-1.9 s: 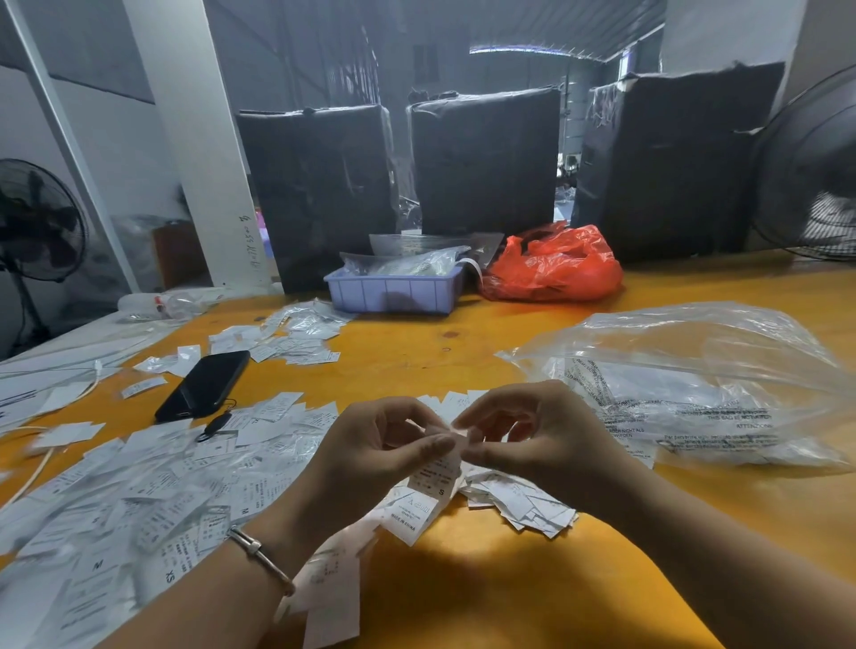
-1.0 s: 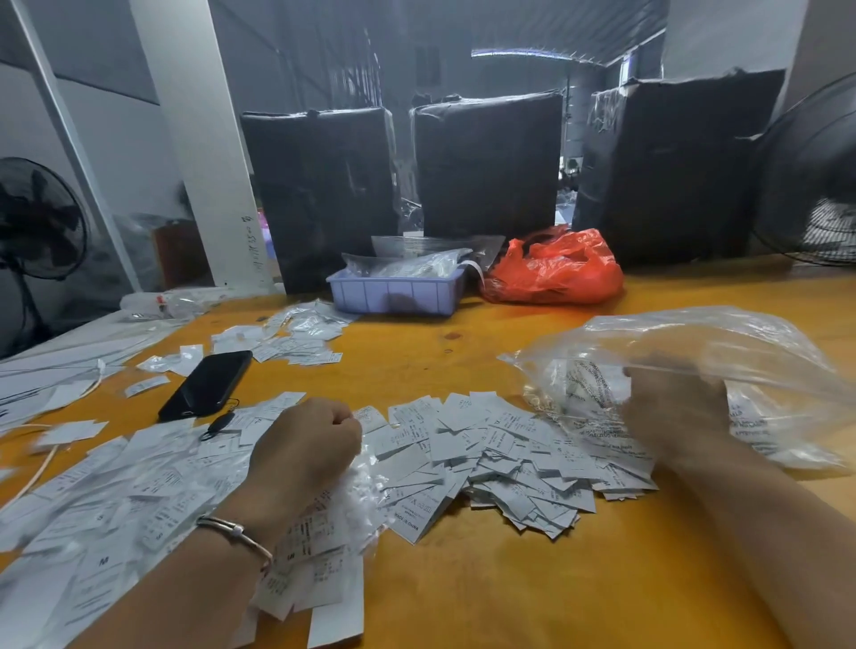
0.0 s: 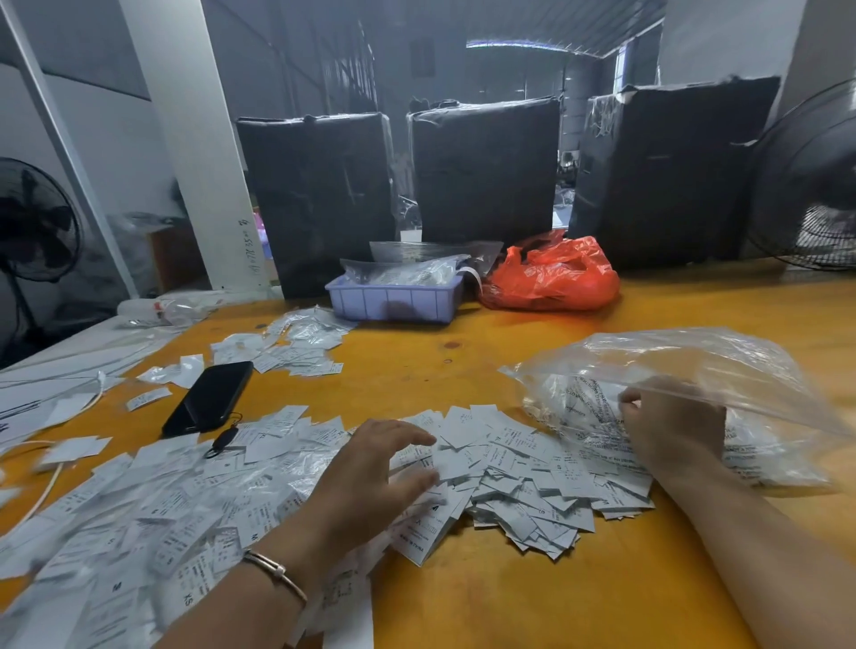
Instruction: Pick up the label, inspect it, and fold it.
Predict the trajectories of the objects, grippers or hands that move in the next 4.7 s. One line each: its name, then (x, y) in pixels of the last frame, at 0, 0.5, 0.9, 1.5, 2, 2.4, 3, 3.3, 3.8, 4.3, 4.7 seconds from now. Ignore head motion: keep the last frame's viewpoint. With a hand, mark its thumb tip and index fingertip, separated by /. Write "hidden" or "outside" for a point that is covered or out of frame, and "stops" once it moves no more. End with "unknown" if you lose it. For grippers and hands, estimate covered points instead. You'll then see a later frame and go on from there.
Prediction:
white XXL size label: hidden hidden hidden hidden (471, 446) (473, 443) (480, 398) (489, 403) (452, 460) (464, 449) (460, 452)
small clear plastic sleeve: hidden hidden (454, 464) hidden hidden hidden (429, 463) (430, 471) (438, 460) hidden hidden
left hand: (438, 469)/(439, 435) (447, 461)/(448, 425) (466, 470)/(465, 435) (424, 439)/(404, 454) (438, 447)/(430, 452) (434, 444)/(428, 448) (447, 459)/(443, 445) (438, 457)/(444, 444) (439, 441)/(430, 452) (463, 481)/(455, 483) (452, 466)/(435, 469)
right hand: (637, 400)/(626, 414) (541, 413)/(531, 418) (461, 474)/(468, 453) (448, 474)/(449, 464) (497, 423)/(490, 428) (494, 430)/(492, 379) (497, 407)/(500, 395) (518, 404)/(493, 372) (460, 454)/(468, 471) (457, 474)/(484, 477) (462, 463)/(474, 469)

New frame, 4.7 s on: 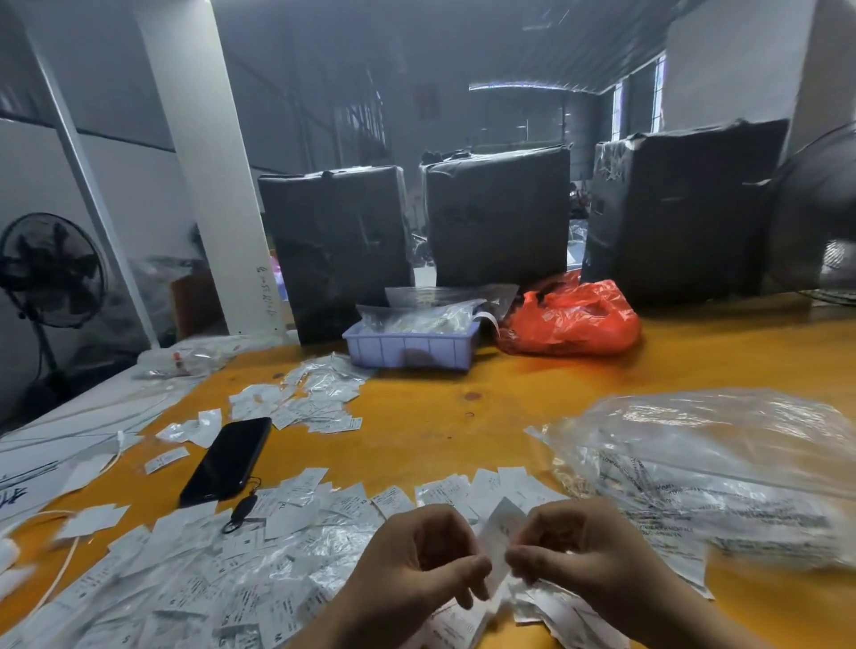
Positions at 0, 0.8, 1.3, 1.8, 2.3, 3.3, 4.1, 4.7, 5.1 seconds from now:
white XXL size label: (498, 541) (541, 516) (508, 515) (526, 492) (536, 515) (538, 512) (507, 569) (502, 545) (500, 554)
left hand: (489, 556)/(471, 558) (494, 583)/(486, 585) (496, 599)/(504, 580) (503, 613)/(499, 594) (500, 597)/(493, 576) (499, 580)/(492, 575) (509, 579)/(498, 581) (497, 562)/(491, 524) (499, 569)/(492, 524)
right hand: (501, 554)/(514, 560) (543, 508)/(566, 535) (511, 536)/(507, 519) (543, 521)/(538, 492) (550, 514)/(550, 463) (561, 509)/(552, 496) (531, 545)/(518, 543) (533, 524)/(517, 495) (533, 530)/(522, 513)

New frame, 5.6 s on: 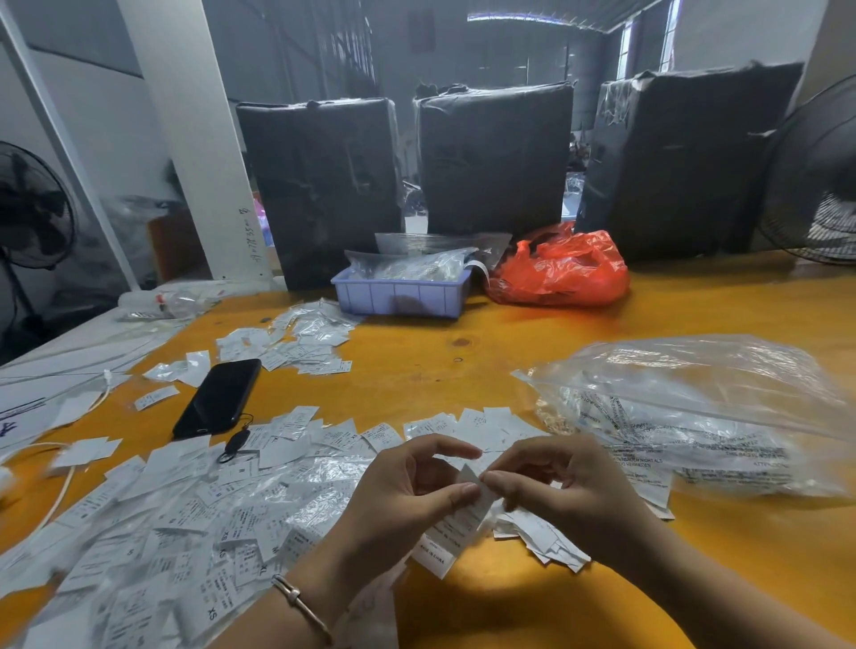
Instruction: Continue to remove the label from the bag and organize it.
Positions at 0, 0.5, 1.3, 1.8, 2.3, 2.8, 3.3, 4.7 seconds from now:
white XXL size label: (467, 503) (487, 520) (428, 599) (433, 602) hidden hidden hidden hidden
small clear plastic sleeve: (463, 510) (487, 522) (428, 599) (433, 602) hidden hidden hidden hidden
left hand: (480, 485)/(479, 452) (469, 491)/(477, 474) (485, 510)/(475, 437) (464, 606)/(442, 555) (369, 439)/(369, 412) (428, 453)/(398, 461) (437, 471)/(425, 490) (436, 462)/(433, 461)
right hand: (483, 482)/(480, 482) (514, 475)/(497, 456) (578, 422)/(561, 420) (578, 436)/(562, 436) (642, 415)/(638, 384) (658, 416)/(643, 408) (643, 391)/(649, 403) (540, 459)/(533, 439)

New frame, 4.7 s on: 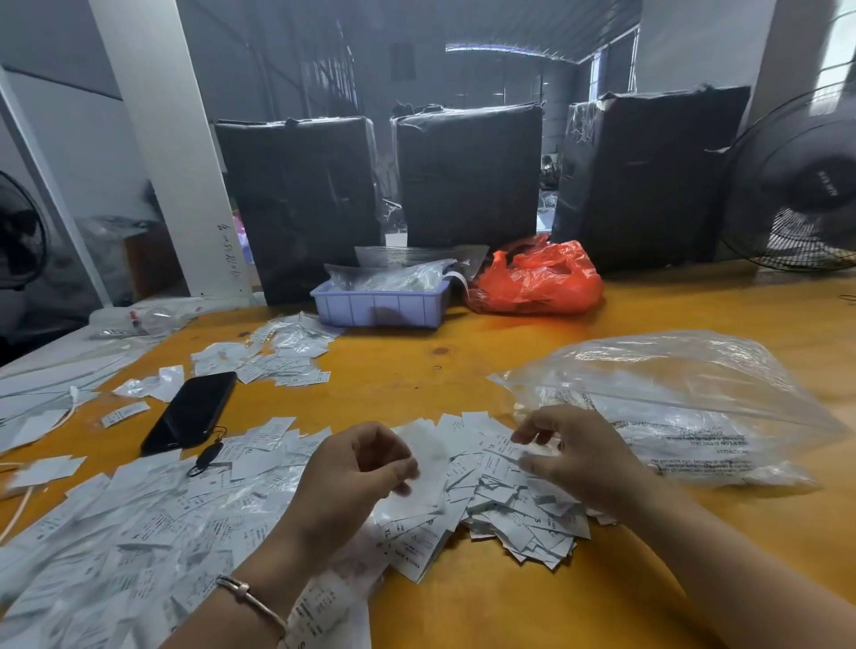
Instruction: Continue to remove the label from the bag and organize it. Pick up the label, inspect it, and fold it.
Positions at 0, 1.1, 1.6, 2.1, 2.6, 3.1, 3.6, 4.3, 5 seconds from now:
white XL size label: hidden (493, 439) (488, 450) (478, 477) (498, 403) (483, 425) (479, 504) (488, 474) (484, 444)
small clear plastic sleeve: (416, 468) (414, 466) (422, 465) (443, 502) (452, 491) (449, 495) (453, 506) (453, 505) (460, 507)
left hand: (411, 464)/(408, 462) (422, 455)/(419, 455) (430, 470)/(424, 460) (459, 494)/(448, 497) (453, 484)/(445, 489) (457, 492)/(440, 492) (469, 490)/(456, 493) (451, 485)/(450, 482) (457, 495)/(457, 485)
right hand: (516, 459)/(509, 438) (513, 432)/(502, 429) (499, 453)/(472, 429) (458, 473)/(464, 481) (501, 426)/(514, 340) (490, 436)/(488, 357) (457, 472)/(461, 478) (483, 447)/(479, 449) (487, 431)/(486, 389)

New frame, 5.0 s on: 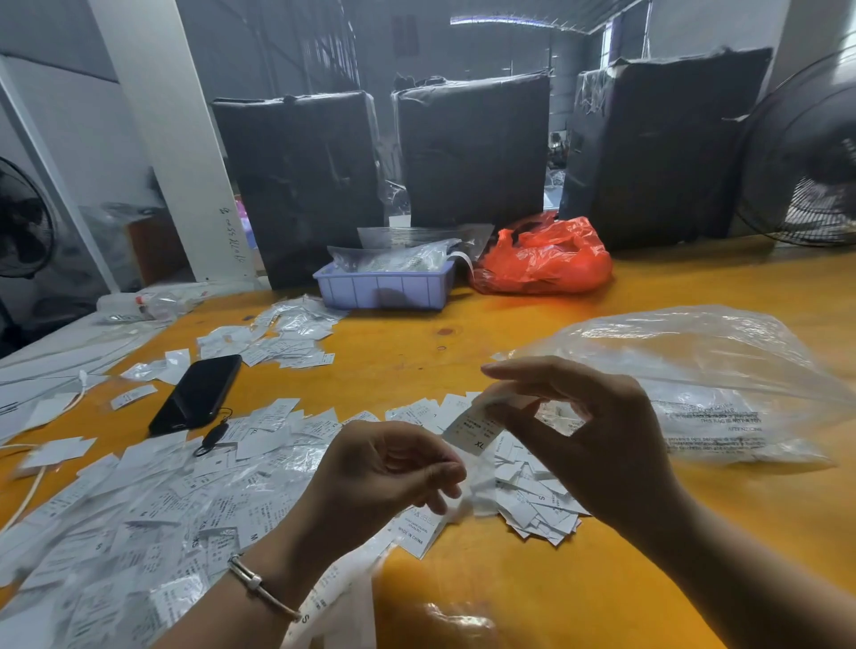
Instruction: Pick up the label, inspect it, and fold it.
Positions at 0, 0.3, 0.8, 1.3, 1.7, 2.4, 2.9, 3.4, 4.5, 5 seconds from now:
white XL size label: (484, 420) (496, 424) (490, 444) (469, 445) (447, 473) (381, 466) hidden hidden hidden hidden
small clear plastic sleeve: (461, 484) (460, 482) (460, 491) (450, 488) (443, 482) (381, 466) hidden hidden hidden hidden
left hand: (458, 472)/(458, 463) (455, 466)/(462, 462) (457, 460)/(460, 469) (452, 458)/(455, 462) (450, 460)/(455, 465) (391, 427)/(403, 420) (331, 439)/(343, 465) (403, 456)/(417, 456) (424, 432)/(427, 433) (417, 438)/(417, 441)
right hand: (488, 408)/(486, 364) (492, 413)/(486, 376) (485, 424)/(474, 396) (494, 418)/(484, 399) (475, 441)/(465, 436) (548, 389)/(545, 393) (633, 392)/(614, 400) (640, 394)/(627, 391) (552, 392)/(542, 392) (489, 429)/(475, 416)

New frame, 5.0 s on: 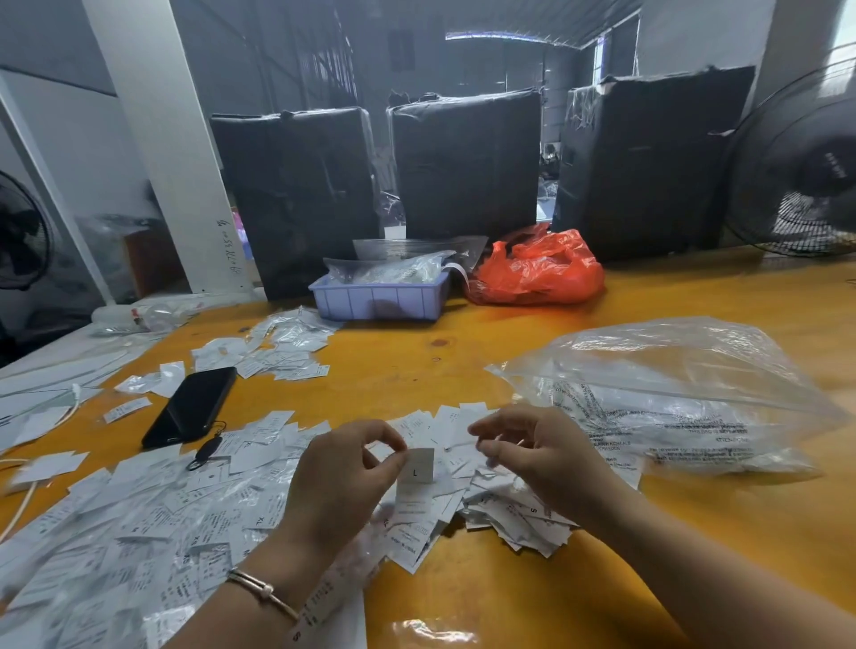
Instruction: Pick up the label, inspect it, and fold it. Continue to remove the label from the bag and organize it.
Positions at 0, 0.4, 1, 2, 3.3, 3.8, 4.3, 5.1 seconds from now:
white L size label: (415, 482) (429, 475) (445, 498) (483, 469) (488, 420) (484, 425) (486, 418) (480, 428)
small clear plastic sleeve: hidden hidden hidden (441, 471) (448, 492) stops
left hand: (410, 451)/(410, 454) (419, 443)/(426, 439) (429, 471)/(444, 425) (442, 452)/(438, 409) (456, 474)/(444, 473) (454, 477)/(445, 477) (460, 479)/(448, 479) (459, 495)/(450, 489)
right hand: (481, 441)/(468, 428) (479, 447)/(466, 427) (456, 480)/(453, 483) (452, 463)/(453, 475) (482, 425)/(482, 349) (475, 421)/(476, 364) (481, 418)/(479, 365) (477, 426)/(469, 378)

